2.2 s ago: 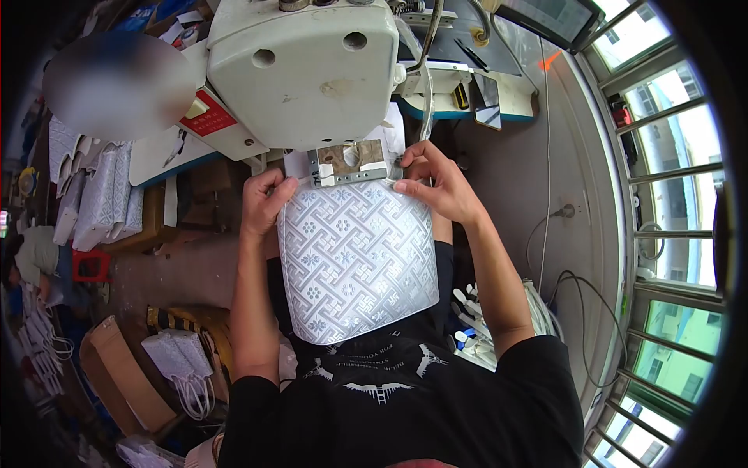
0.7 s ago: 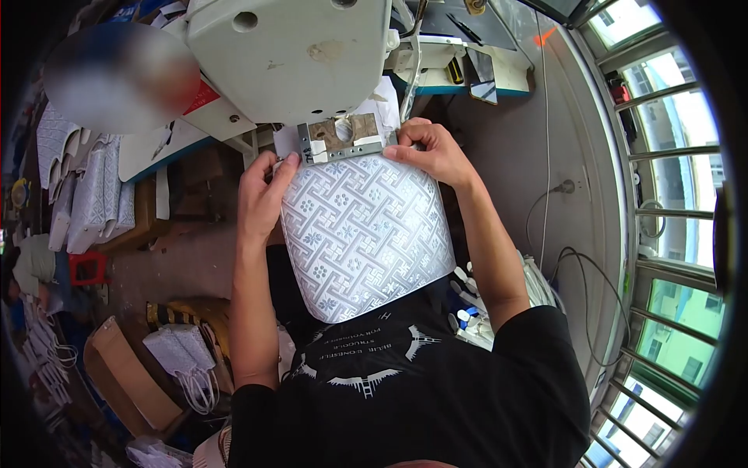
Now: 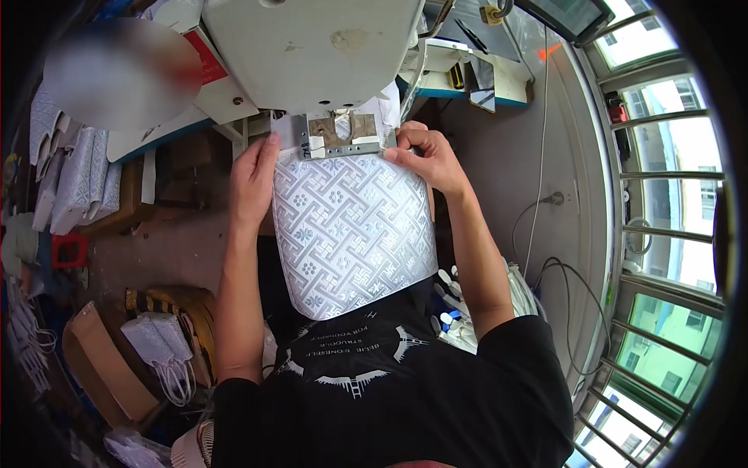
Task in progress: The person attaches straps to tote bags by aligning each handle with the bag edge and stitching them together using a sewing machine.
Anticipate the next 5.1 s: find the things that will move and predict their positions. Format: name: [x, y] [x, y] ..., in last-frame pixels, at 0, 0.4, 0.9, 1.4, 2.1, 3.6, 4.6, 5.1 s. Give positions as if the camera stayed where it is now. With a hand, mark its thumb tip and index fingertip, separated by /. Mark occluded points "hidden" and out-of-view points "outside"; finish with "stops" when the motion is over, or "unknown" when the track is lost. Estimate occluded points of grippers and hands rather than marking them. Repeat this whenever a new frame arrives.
silver patterned tote bag: [354, 230] [353, 232] [360, 232] [361, 231] [362, 234] [356, 230] [343, 232] [341, 211]
left hand: [273, 140]/[283, 150] [329, 250]/[276, 189] [329, 251]/[276, 185] [327, 209]/[297, 159] [356, 158]/[338, 123] [338, 166]/[343, 130] [333, 165]/[327, 139] [314, 160]/[310, 124]
right hand: [385, 158]/[403, 161] [384, 153]/[400, 157] [385, 156]/[401, 152] [384, 152]/[402, 155] [356, 95]/[354, 81] [343, 113]/[331, 99] [362, 125]/[369, 113] [351, 94]/[355, 83]

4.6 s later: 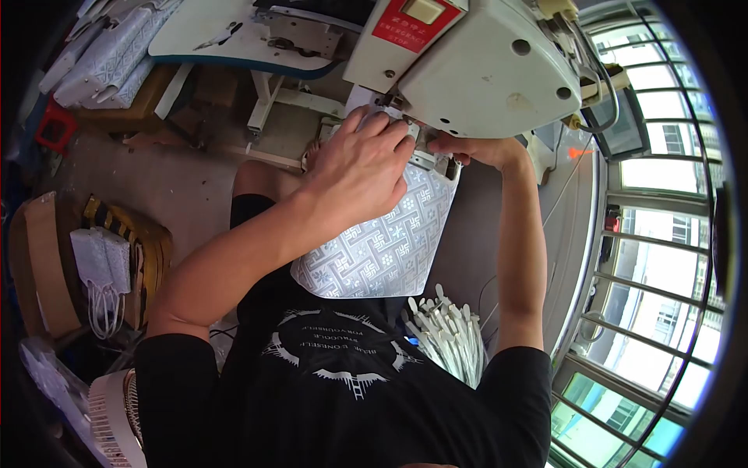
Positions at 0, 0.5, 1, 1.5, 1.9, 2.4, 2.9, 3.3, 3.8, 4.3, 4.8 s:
silver patterned tote bag: [380, 232] [419, 201] [409, 213] [424, 245] [415, 245] [417, 259] [449, 326] [427, 277] [430, 258] [423, 243] [436, 263]
black thread snips: [529, 116] [529, 116] [529, 116] [529, 116] [529, 116] [529, 116] [529, 116] [529, 116] [529, 116] [527, 101] [549, 130]
left hand: [399, 170]/[404, 145] [386, 157]/[397, 125] [383, 182]/[400, 142] [338, 210]/[336, 152] [323, 274]/[305, 208] [341, 297]/[313, 221] [347, 343]/[342, 266] [359, 327]/[342, 252] [387, 309]/[359, 227] [364, 291]/[350, 207] [362, 292]/[360, 207]
right hand: [431, 148]/[438, 141] [432, 117]/[436, 109] [429, 148]/[429, 128] [489, 151]/[489, 133] [593, 145]/[577, 104] [536, 228]/[521, 189] [456, 253]/[449, 241] [526, 183]/[523, 178] [495, 177]/[482, 173] [516, 98]/[527, 95] [553, 139]/[553, 139]

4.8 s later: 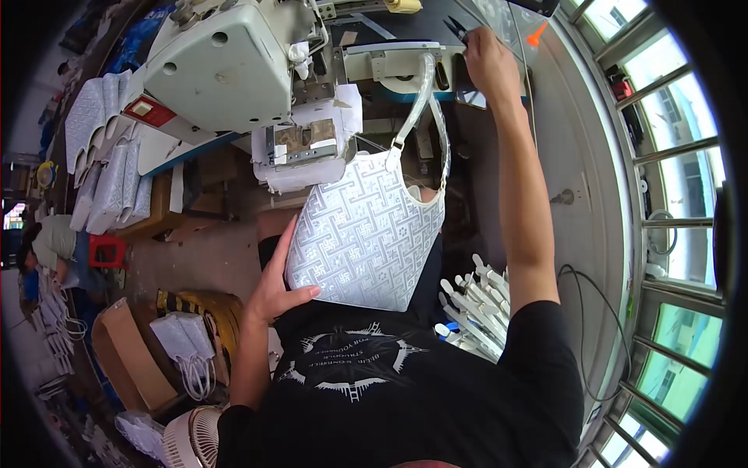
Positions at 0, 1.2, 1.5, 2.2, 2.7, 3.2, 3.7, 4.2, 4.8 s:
silver patterned tote bag: [365, 238] [258, 230] [265, 270] [272, 259] [271, 254] [287, 272] [281, 258] stops
white bag strap: hidden hidden hidden [531, 327] [549, 323] [599, 440] [628, 442] [397, 228] [398, 173]
left hand: [317, 291]/[297, 216] [219, 256]/[199, 220] [252, 282]/[242, 244] [273, 225]/[271, 201] [275, 230]/[275, 205] [329, 252]/[344, 227] [385, 271]/[408, 247] [363, 189]/[392, 164] [360, 236]/[384, 248]
right hand: [465, 35]/[471, 36] [459, 43]/[465, 32] [460, 49]/[467, 30] [518, 340]/[523, 334] [545, 336]/[546, 335] unknown

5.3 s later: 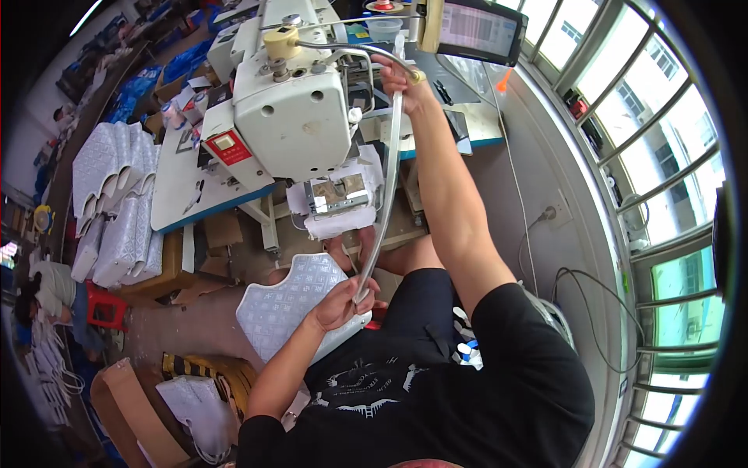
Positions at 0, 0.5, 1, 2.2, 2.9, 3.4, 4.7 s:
white bag strap: [392, 170] [383, 159] [379, 175] [379, 152] [367, 114] stops
left hand: [359, 279]/[376, 287] [365, 257]/[384, 255] [361, 258]/[373, 254] [358, 236]/[357, 243] [351, 238]/[338, 214] [353, 227]/[337, 209] [355, 224]/[339, 206]
right hand: [397, 53]/[373, 57] [392, 237]/[379, 213] [392, 169]/[384, 161] [374, 204]/[369, 191] [350, 157]/[348, 149] [344, 164]/[338, 157] [390, 187]/[363, 182]

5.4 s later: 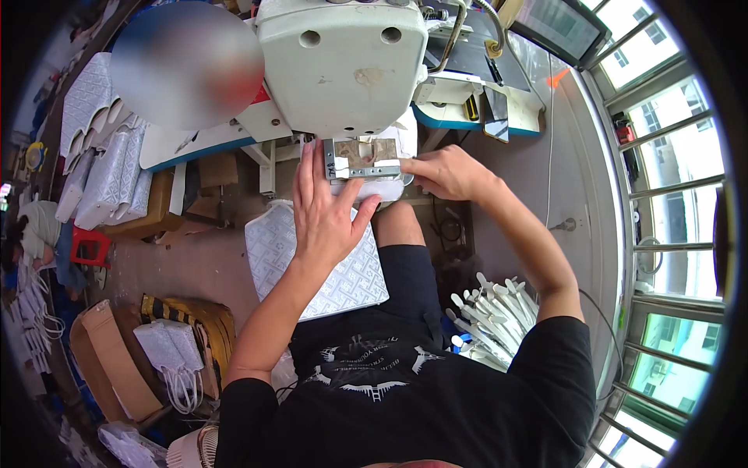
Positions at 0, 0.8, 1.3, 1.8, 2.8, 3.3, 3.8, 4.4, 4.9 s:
silver patterned tote bag: [316, 260] [319, 265] [327, 289] [342, 289] [342, 244] stops
left hand: [375, 199]/[357, 177] [325, 232]/[318, 211] [328, 252]/[317, 246] [310, 254]/[300, 246] [311, 182]/[298, 172] [311, 181]/[295, 171] [314, 181]/[292, 173] [321, 180]/[306, 179] [317, 181]/[297, 179]
right hand: [423, 181]/[390, 161] [412, 266]/[415, 259] [378, 253]/[384, 246] [395, 239]/[402, 244] [405, 166]/[417, 176] [406, 165]/[418, 176] [405, 161]/[416, 175] [410, 158]/[401, 170] [408, 157]/[401, 174]

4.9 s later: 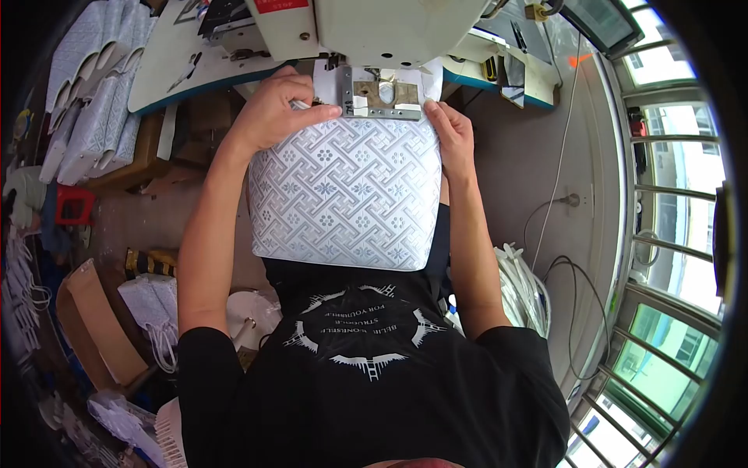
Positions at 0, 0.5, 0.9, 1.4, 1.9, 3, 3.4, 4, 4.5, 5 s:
silver patterned tote bag: [346, 191] [326, 199] [345, 191] [360, 184] [360, 185] [339, 181] [329, 174] [350, 154] [346, 161] [361, 180]
white bag strap: hidden hidden hidden [421, 72] [387, 82] [380, 80] [376, 81] [376, 83] [377, 85] [381, 78]
left hand: [330, 117]/[307, 114] [331, 112]/[295, 110] [329, 124]/[307, 114] [396, 126]/[385, 89] [389, 128]/[381, 98] [380, 119]/[373, 93] [380, 120]/[373, 98] [359, 114]/[360, 82] [365, 138]/[365, 100] [243, 181]/[253, 163]
right hand: [429, 103]/[419, 120] [436, 100]/[422, 114] [433, 103]/[422, 111] [406, 67]/[403, 53] [407, 94]/[399, 88] [390, 75]/[383, 56] [402, 86]/[404, 75] [405, 67]/[394, 53] [397, 85]/[394, 77] [461, 89]/[461, 65]

